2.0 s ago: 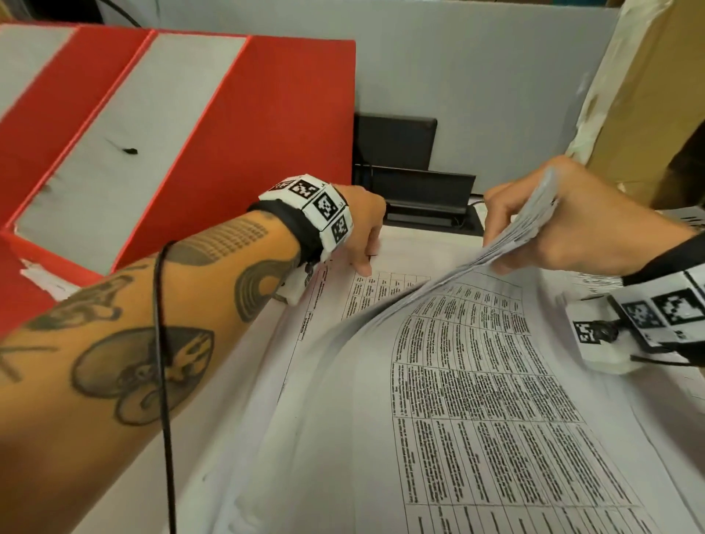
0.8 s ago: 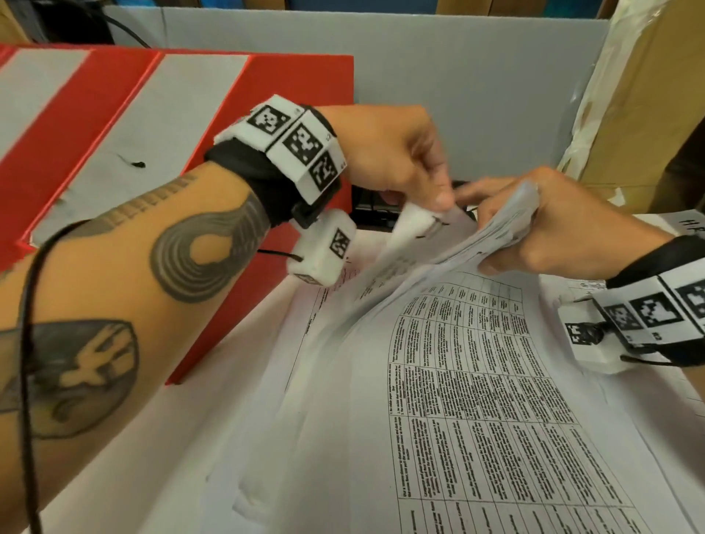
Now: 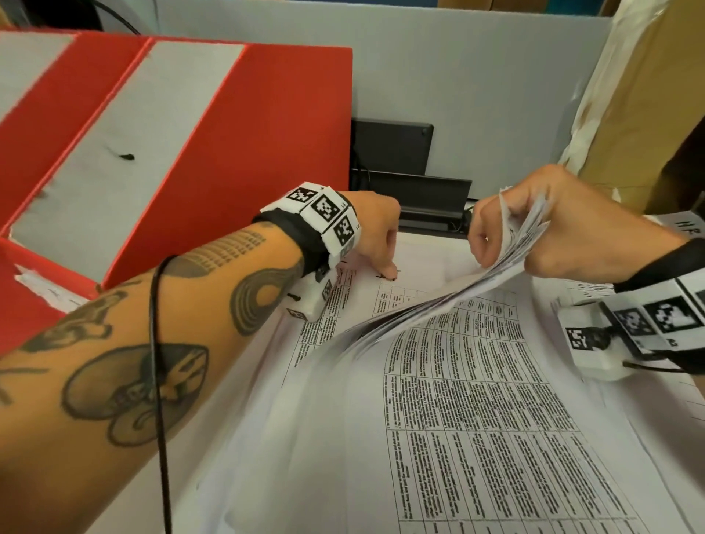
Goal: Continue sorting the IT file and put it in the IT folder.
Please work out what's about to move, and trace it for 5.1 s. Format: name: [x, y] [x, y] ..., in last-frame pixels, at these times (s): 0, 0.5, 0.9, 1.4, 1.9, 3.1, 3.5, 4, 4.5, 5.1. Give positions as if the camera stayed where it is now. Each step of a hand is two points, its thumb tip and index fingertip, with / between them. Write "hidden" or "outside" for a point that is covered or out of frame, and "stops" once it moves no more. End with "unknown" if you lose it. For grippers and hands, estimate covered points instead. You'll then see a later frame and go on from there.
printed sheets marked IT: [457, 374] [459, 378] [443, 362] [445, 370] [464, 392] [487, 52] [509, 98] [499, 82] [486, 82] [465, 132]
left hand: [398, 278]/[383, 260] [399, 252]/[382, 240] [513, 148]/[491, 158] [371, 261]/[346, 248] [313, 260]/[322, 227] outside [471, 33]/[429, 56] [480, 7]/[399, 28] outside/[393, 5] [423, 82]/[412, 70]
right hand: [480, 276]/[489, 262] [492, 287]/[493, 265] [472, 256]/[474, 171] [469, 271]/[442, 236] [487, 296]/[493, 280] outside [578, 95]/[627, 43] [594, 25]/outside outside [546, 95]/[559, 67]

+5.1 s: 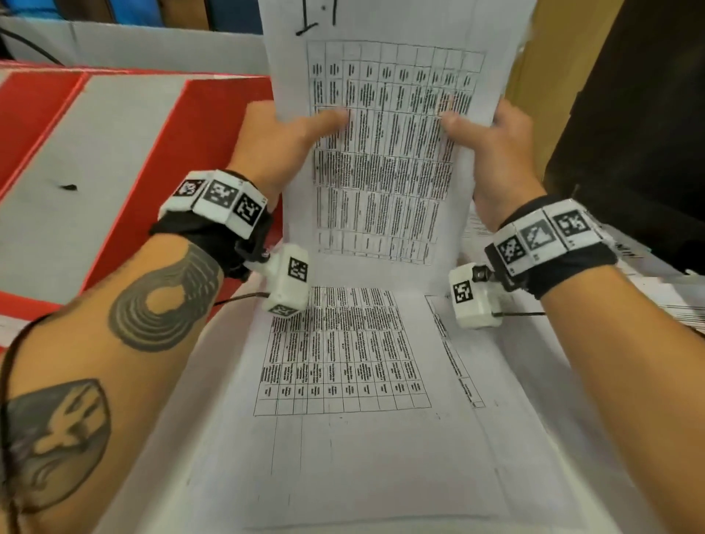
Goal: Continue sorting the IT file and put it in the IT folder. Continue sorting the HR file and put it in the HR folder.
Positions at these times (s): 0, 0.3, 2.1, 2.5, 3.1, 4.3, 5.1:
printed sheets marked IT: [386, 149] [400, 122] [561, 244] [571, 239] [615, 352] [547, 364] [547, 364]
printed sheets marked HR: [347, 358] [347, 358] [347, 358] [347, 358] [347, 358] [379, 337] [378, 368]
left hand: [347, 111]/[336, 100] [355, 79]/[326, 75] [459, 190]/[428, 191] [446, 222]/[466, 203] [543, 310]/[558, 297] [324, 224]/[303, 213] [307, 258]/[306, 252]
right hand: [441, 119]/[448, 97] [451, 88]/[465, 64] [633, 152]/[666, 136] [647, 165]/[682, 132] [492, 170]/[494, 168] [380, 247]/[385, 211] unknown

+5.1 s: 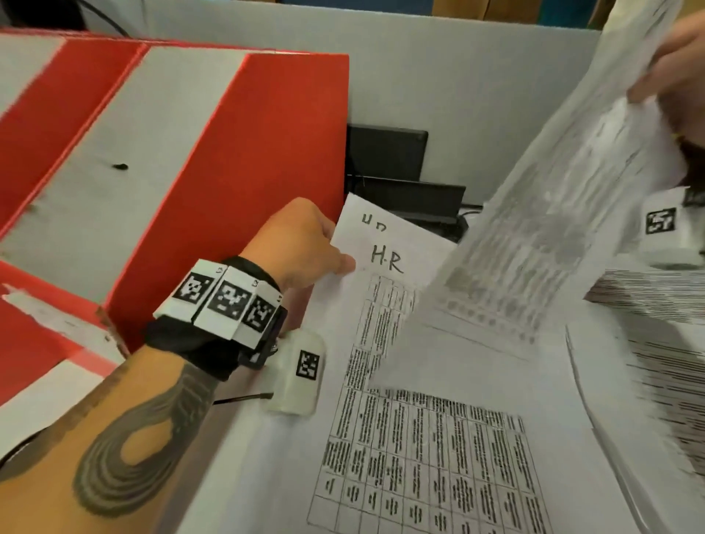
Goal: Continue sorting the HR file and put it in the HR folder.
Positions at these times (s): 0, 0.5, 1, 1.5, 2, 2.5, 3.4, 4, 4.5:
printed sheets marked HR: [430, 407] [451, 329] [442, 345] [448, 348] [447, 356] [449, 356] [447, 362] [450, 369] [469, 397]
left hand: [356, 262]/[356, 255] [334, 214]/[339, 204] [355, 204]/[351, 197] [334, 216]/[361, 192] [381, 240]/[359, 184] [375, 214]/[353, 218] [356, 184]/[335, 230] [361, 178]/[371, 203] [407, 200]/[396, 219]

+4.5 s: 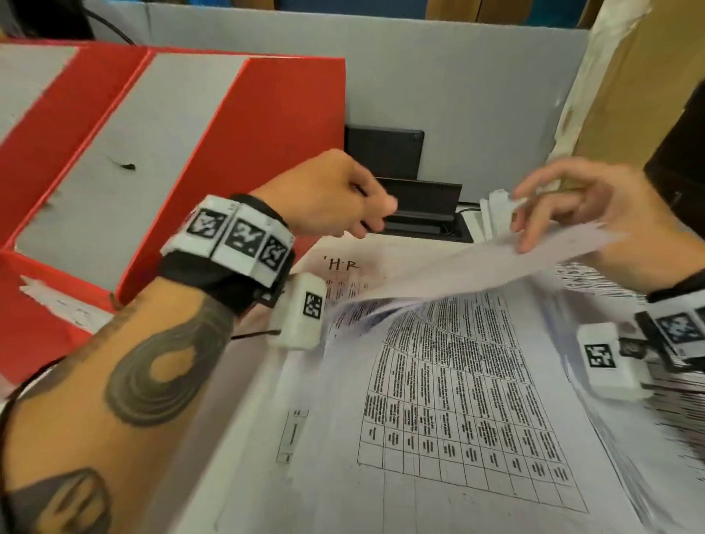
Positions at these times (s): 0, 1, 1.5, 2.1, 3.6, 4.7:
printed sheets marked HR: [452, 369] [467, 369] [431, 355] [424, 351] stops
left hand: [400, 194]/[391, 213] [336, 240]/[332, 235] [351, 243]/[347, 223] [361, 182]/[364, 153] [388, 159]/[379, 136] [348, 195]/[380, 171]
right hand: [533, 252]/[523, 203] [542, 250]/[523, 236] [458, 225]/[446, 208] [419, 227]/[411, 215] [437, 248]/[448, 238] [439, 224]/[444, 210]

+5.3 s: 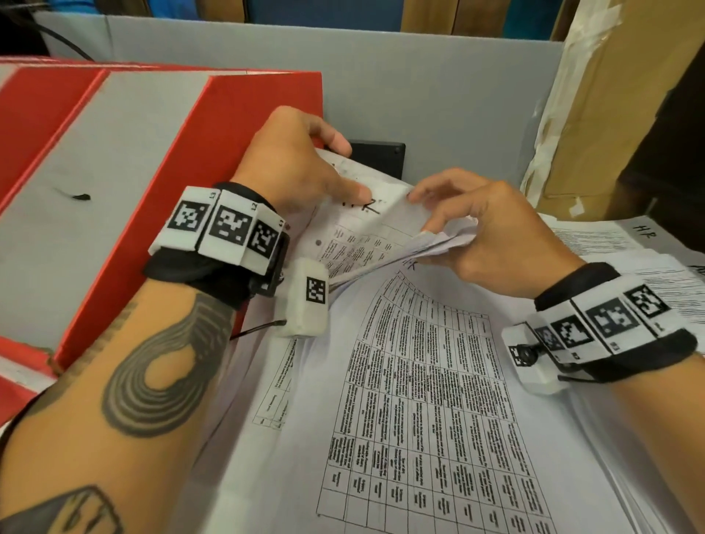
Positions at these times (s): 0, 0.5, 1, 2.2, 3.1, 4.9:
printed sheets marked HR: [424, 380] [418, 379] [418, 376] [456, 159] [438, 145] [478, 109]
left hand: [378, 192]/[352, 154] [350, 161]/[350, 151] [418, 157]/[423, 172] [409, 127]/[394, 99] [410, 116]/[382, 101] [418, 138]/[395, 147]
right hand: [415, 266]/[415, 251] [419, 257]/[420, 238] [429, 244]/[444, 241] [539, 129]/[554, 94] [527, 141]/[541, 106] [566, 177]/[558, 166]

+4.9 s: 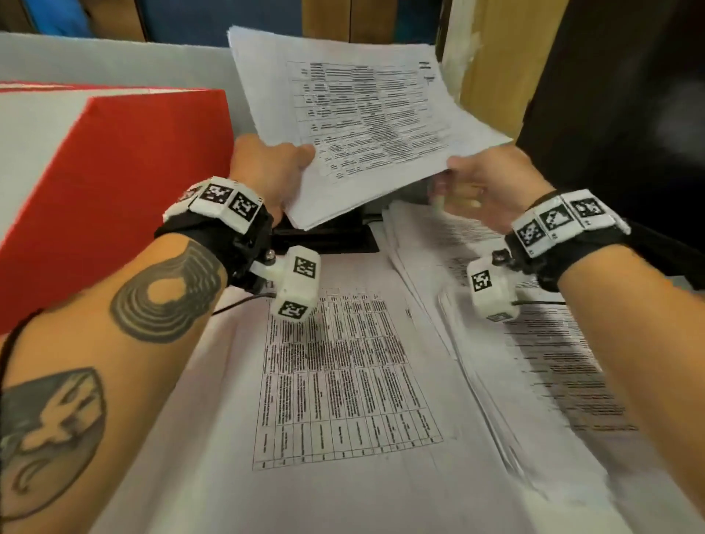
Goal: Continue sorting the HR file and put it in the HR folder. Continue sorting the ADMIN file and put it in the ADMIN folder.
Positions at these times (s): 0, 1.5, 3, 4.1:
printed sheets marked HR: [363, 121] [437, 212] [440, 215] [460, 224]
pile of printed sheets: [474, 259] [501, 253] [495, 259] [542, 262]
left hand: [314, 148]/[297, 156] [409, 221]/[399, 220] [413, 232]/[408, 242] [283, 316]/[287, 267]
right hand: [444, 175]/[438, 166] [490, 261]/[483, 239] [478, 269]/[466, 243] [390, 314]/[374, 286]

